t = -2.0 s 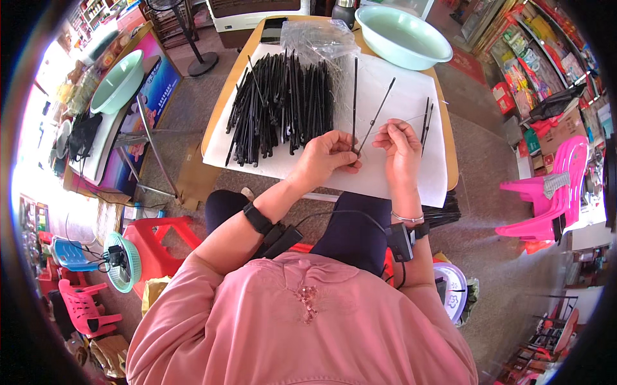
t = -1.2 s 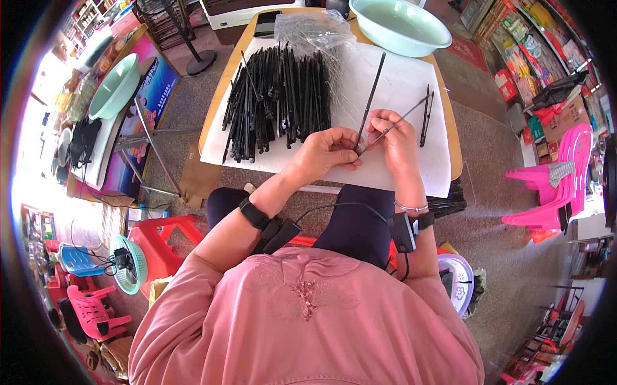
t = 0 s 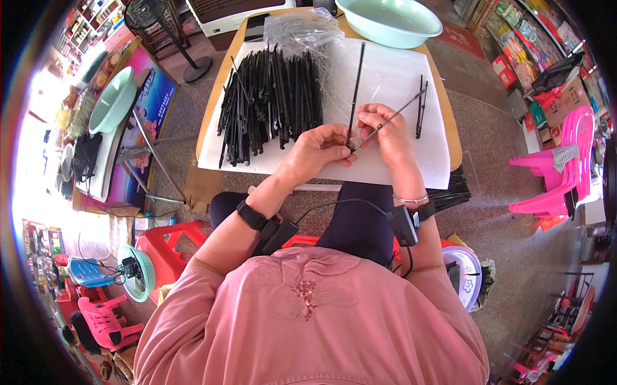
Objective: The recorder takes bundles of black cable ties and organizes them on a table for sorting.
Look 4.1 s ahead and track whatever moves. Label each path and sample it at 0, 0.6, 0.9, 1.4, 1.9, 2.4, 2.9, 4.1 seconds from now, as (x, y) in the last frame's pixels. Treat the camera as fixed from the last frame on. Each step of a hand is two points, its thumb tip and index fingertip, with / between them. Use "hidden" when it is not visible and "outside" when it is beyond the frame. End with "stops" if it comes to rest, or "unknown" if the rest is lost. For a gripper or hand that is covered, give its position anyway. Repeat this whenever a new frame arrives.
black hinged rod: (362, 119) (357, 119) (344, 124) (344, 125) (347, 129) (350, 132) (348, 134) (404, 102)
thin metal wire: (369, 104) (368, 117) (380, 108) (375, 107) (370, 108) hidden hidden hidden
right hand: (364, 113)/(359, 112) (358, 127)/(354, 120) (367, 121)/(359, 117) (363, 122)/(357, 125) (360, 120)/(360, 127) (357, 123)/(356, 129) (359, 120)/(353, 129) (319, 109)/(326, 109)

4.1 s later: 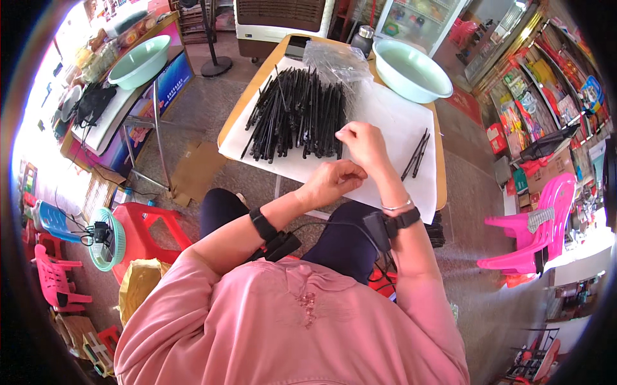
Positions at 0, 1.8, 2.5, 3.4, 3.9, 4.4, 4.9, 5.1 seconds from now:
black hinged rod: (340, 140) hidden (349, 127) (351, 121) (356, 134) stops
thin metal wire: hidden (378, 129) (392, 117) (401, 117) (382, 128) (377, 135) stops
right hand: (340, 134)/(345, 136) (397, 141)/(398, 142) (388, 117)/(386, 115) (388, 121)/(387, 117) (373, 135)/(370, 133) (370, 136)/(366, 136) stops

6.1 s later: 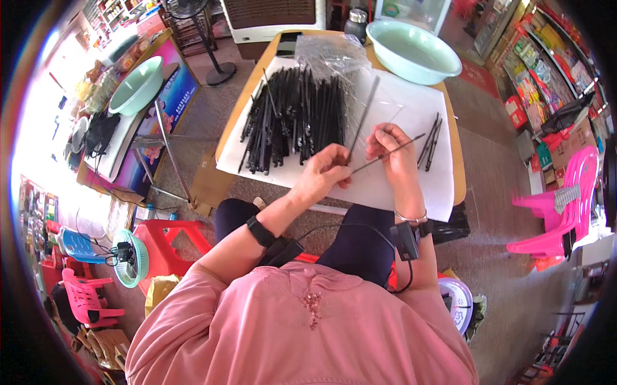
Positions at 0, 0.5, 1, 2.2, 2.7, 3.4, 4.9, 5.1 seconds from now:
black hinged rod: (368, 142) (359, 153) (348, 146) (359, 131) (363, 138) (432, 133) (427, 147) (427, 147)
left hand: (349, 170)/(348, 162) (348, 155)/(343, 158) (345, 151)/(343, 157) (362, 151)/(364, 146) (361, 154)/(366, 152) (373, 166)/(373, 158) (341, 168)/(338, 167) (340, 174)/(334, 168)
right hand: (380, 131)/(376, 129) (376, 149)/(368, 132) (371, 159)/(360, 141) (376, 137)/(365, 131) (373, 135)/(370, 124) (421, 127)/(429, 121) (354, 146)/(359, 147) (343, 141)/(348, 135)

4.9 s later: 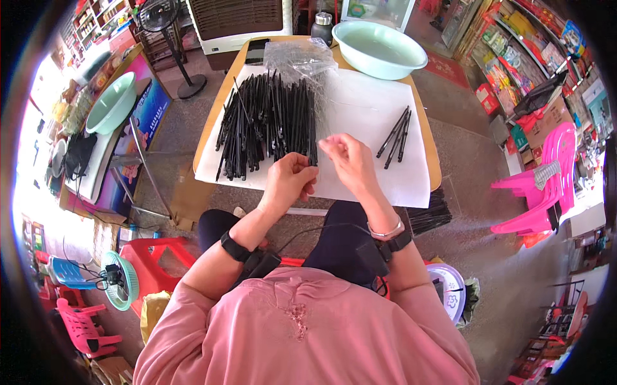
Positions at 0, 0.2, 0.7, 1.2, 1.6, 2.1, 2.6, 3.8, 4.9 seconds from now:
black hinged rod: hidden (313, 138) (342, 131) (325, 114) (328, 113) (328, 112) (332, 110) (321, 109) (319, 109)
left hand: (315, 168)/(312, 167) (314, 174)/(308, 169) (319, 169)/(320, 157) (317, 151)/(321, 150) (318, 153)/(321, 152) (318, 152)/(323, 150) (321, 154)/(326, 153) (314, 151)/(319, 149) (312, 150)/(316, 149)
right hand: (325, 146)/(330, 146) (314, 142)/(318, 136) (336, 133)/(339, 125) (344, 132)/(350, 133) (358, 150)/(359, 147) (353, 164)/(351, 163) (332, 156)/(338, 154) (349, 139)/(344, 139) (356, 98)/(349, 98)

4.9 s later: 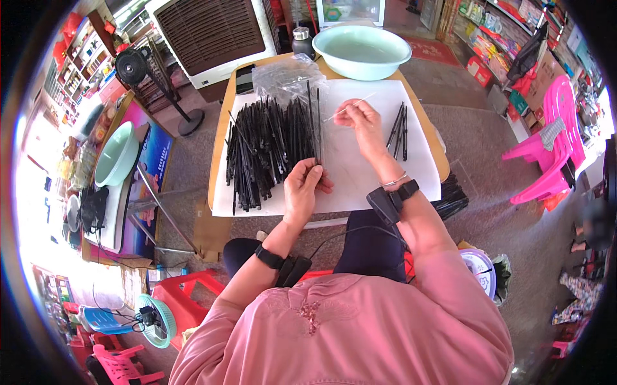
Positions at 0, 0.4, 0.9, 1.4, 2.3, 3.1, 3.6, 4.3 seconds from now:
black hinged rod: (315, 124) (317, 126) (313, 125) (312, 126) hidden (325, 136) (333, 141) (347, 155)
thin metal wire: hidden hidden hidden (355, 143) (365, 151) (396, 141) (371, 147) (373, 136)
right hand: (349, 106)/(342, 107) (342, 126)/(343, 133) (334, 163)/(342, 161) (370, 152)/(372, 151) (378, 154)/(365, 144) (388, 140)/(387, 135) (362, 147)/(359, 144) (361, 147)/(359, 144)

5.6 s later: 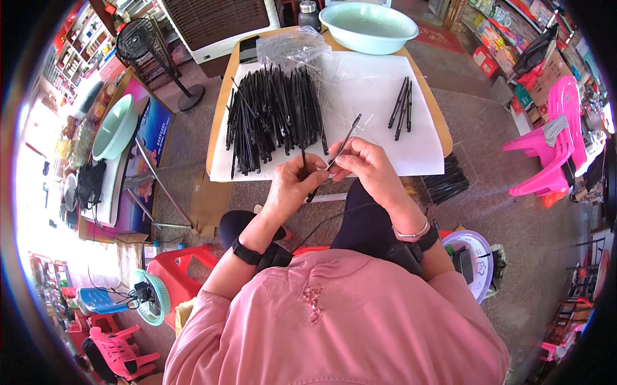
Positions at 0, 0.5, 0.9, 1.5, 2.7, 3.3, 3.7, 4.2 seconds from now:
black hinged rod: (320, 162) (322, 162) (363, 125) (413, 112) stops
black hinged rod: hidden hidden hidden (319, 122) (321, 99) (324, 97) (327, 99) (325, 105)
thin metal wire: hidden hidden hidden hidden hidden (355, 122) (399, 91) (361, 100)
left hand: (323, 172)/(322, 170) (329, 170)/(330, 165) (351, 178)/(350, 162) (319, 167)/(321, 161) (324, 135)/(323, 137) (330, 139)/(330, 137) (330, 143)/(330, 139) (329, 147)/(328, 138)
right hand: (340, 155)/(335, 155) (337, 145)/(337, 146) (355, 135)/(361, 120) (309, 115)/(321, 116) (368, 113)/(371, 115) (373, 145)/(367, 142) (390, 98)/(392, 96) (360, 105)/(358, 100)

